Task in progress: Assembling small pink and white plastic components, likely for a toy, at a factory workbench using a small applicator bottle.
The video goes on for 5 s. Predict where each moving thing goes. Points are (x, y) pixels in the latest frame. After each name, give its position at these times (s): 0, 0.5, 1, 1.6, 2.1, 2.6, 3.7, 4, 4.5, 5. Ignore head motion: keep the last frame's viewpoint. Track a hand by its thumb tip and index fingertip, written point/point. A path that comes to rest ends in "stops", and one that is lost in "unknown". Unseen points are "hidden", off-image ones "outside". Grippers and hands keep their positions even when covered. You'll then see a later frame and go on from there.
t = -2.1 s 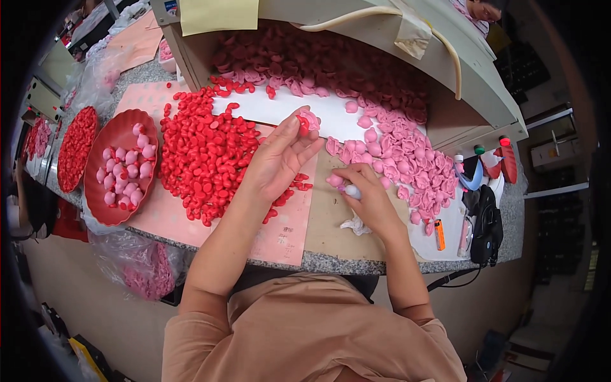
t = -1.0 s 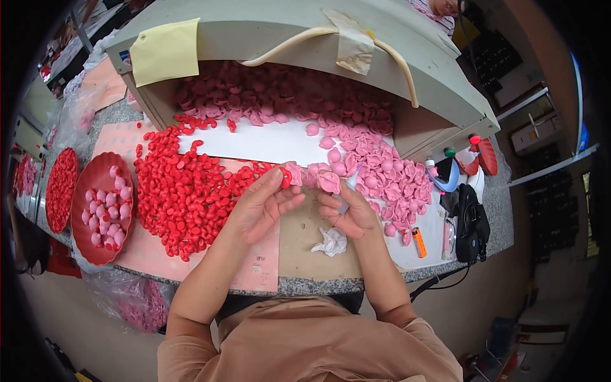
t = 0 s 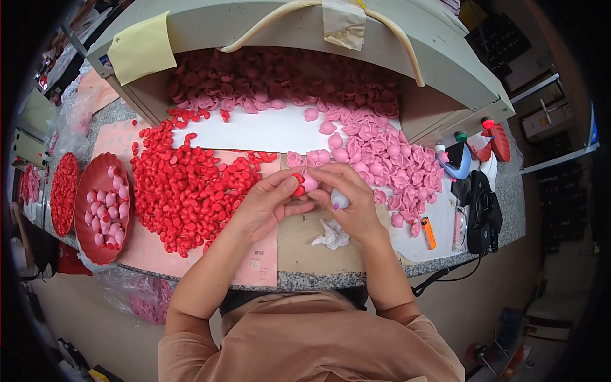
small white applicator bottle with purple tip: (339, 199) (339, 197) (338, 197) (342, 209) (339, 214) (339, 207) (340, 200) (339, 206) (338, 205) (355, 202)
pink toy half with red feet: (303, 184) (303, 184) (302, 185) (307, 197) (306, 200) (304, 196) (300, 193) (298, 195) (297, 194) (315, 192)
pink plastic half shell: (310, 181) (310, 181) (309, 184) (313, 196) (311, 199) (310, 195) (306, 193) (304, 196) (304, 195) (321, 191)
left hand: (292, 179)/(305, 171) (295, 181)/(306, 170) (302, 196)/(302, 171) (303, 207)/(305, 189) (301, 208)/(304, 195) (302, 205)/(303, 191) (296, 206)/(297, 183) (296, 208)/(293, 184) (295, 206)/(293, 184) (310, 203)/(312, 181)
right hand: (313, 195)/(312, 171) (311, 196)/(313, 169) (308, 202)/(313, 173) (311, 210)/(315, 184) (310, 209)/(313, 185) (309, 210)/(312, 182) (307, 209)/(311, 183) (308, 210)/(312, 186) (307, 211)/(310, 185) (316, 205)/(325, 181)

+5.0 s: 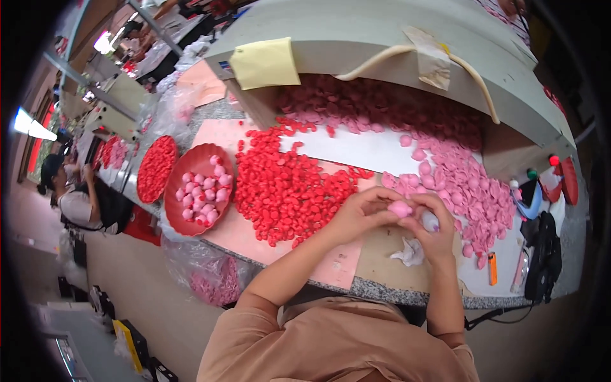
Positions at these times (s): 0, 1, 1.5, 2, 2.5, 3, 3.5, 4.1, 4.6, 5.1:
small white applicator bottle with purple tip: (430, 222) (409, 226) (414, 223) (420, 224) (420, 225) (425, 215) (426, 212) (428, 212) (416, 210) (421, 210)
pink toy half with red feet: (397, 209) (388, 209) (387, 207) (383, 209) (386, 210) (390, 208) (401, 201) (403, 200) (398, 193) (401, 193)
pink plastic half shell: (402, 208) (384, 208) (383, 207) (386, 210) (387, 212) (395, 206) (404, 198) (406, 200) (400, 191) (403, 192)
left hand: (391, 218)/(395, 199) (377, 215)/(379, 197) (380, 215)/(379, 196) (384, 221)/(385, 200) (386, 223)/(388, 200) (390, 219)/(387, 193) (394, 209)/(396, 190) (394, 206)/(397, 195) (388, 197)/(390, 187) (392, 198)/(395, 186)
right hand: (396, 220)/(407, 200) (386, 222)/(396, 200) (389, 222)/(395, 201) (394, 220)/(398, 207) (395, 218)/(399, 208) (408, 207)/(406, 201) (417, 202)/(412, 193) (420, 203)/(416, 200) (411, 196)/(407, 190) (416, 196)/(413, 190)

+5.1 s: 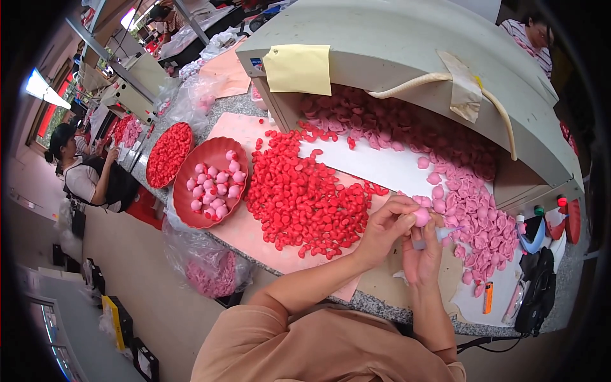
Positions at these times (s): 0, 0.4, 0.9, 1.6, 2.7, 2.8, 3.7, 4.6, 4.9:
right hand: (432, 223)/(430, 216) (430, 223)/(428, 215) (441, 225)/(436, 211) (440, 229)/(433, 219) (421, 222)/(426, 209) (418, 225)/(426, 208) (411, 231)/(424, 211) stops

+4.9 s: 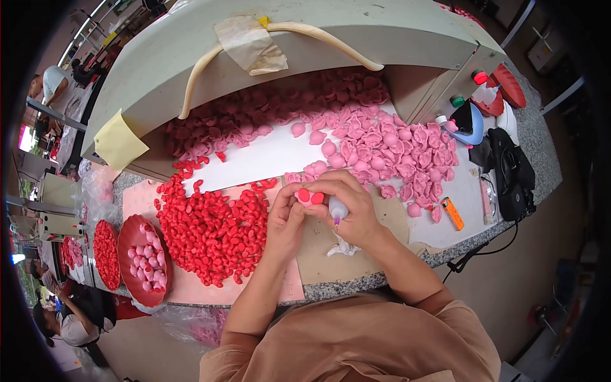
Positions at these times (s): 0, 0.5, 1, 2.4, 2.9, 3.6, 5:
small white applicator bottle with purple tip: (337, 209) (335, 197) (345, 187) (342, 178) (342, 179) (345, 182) (339, 194)
pink toy half with red feet: (309, 197) (306, 185) (303, 186) (307, 189) stops
pink plastic half shell: (307, 202) (307, 191) (299, 183) (303, 185) (304, 186) (302, 183) (307, 189)
left hand: (299, 204)/(302, 185) (296, 194)/(298, 176) (289, 189)/(293, 170) (299, 193)/(300, 177) (300, 193)/(299, 177) (301, 198)/(296, 175) (309, 204)/(290, 171)
right hand: (307, 213)/(311, 186) (310, 200)/(311, 176) (316, 193)/(311, 177) (318, 188)/(312, 180) (317, 188)/(313, 181) (317, 191)/(311, 177) (311, 201)/(307, 177)

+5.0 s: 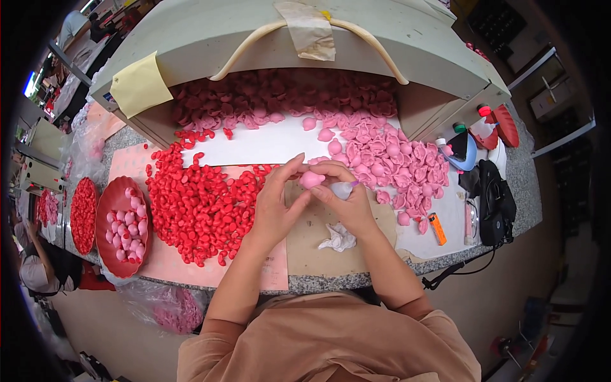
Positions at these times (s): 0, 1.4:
small white applicator bottle with purple tip: (342, 189) (350, 180)
left hand: (310, 194)/(300, 158) (311, 194)/(301, 174)
right hand: (315, 191)/(314, 168) (331, 171)/(321, 165)

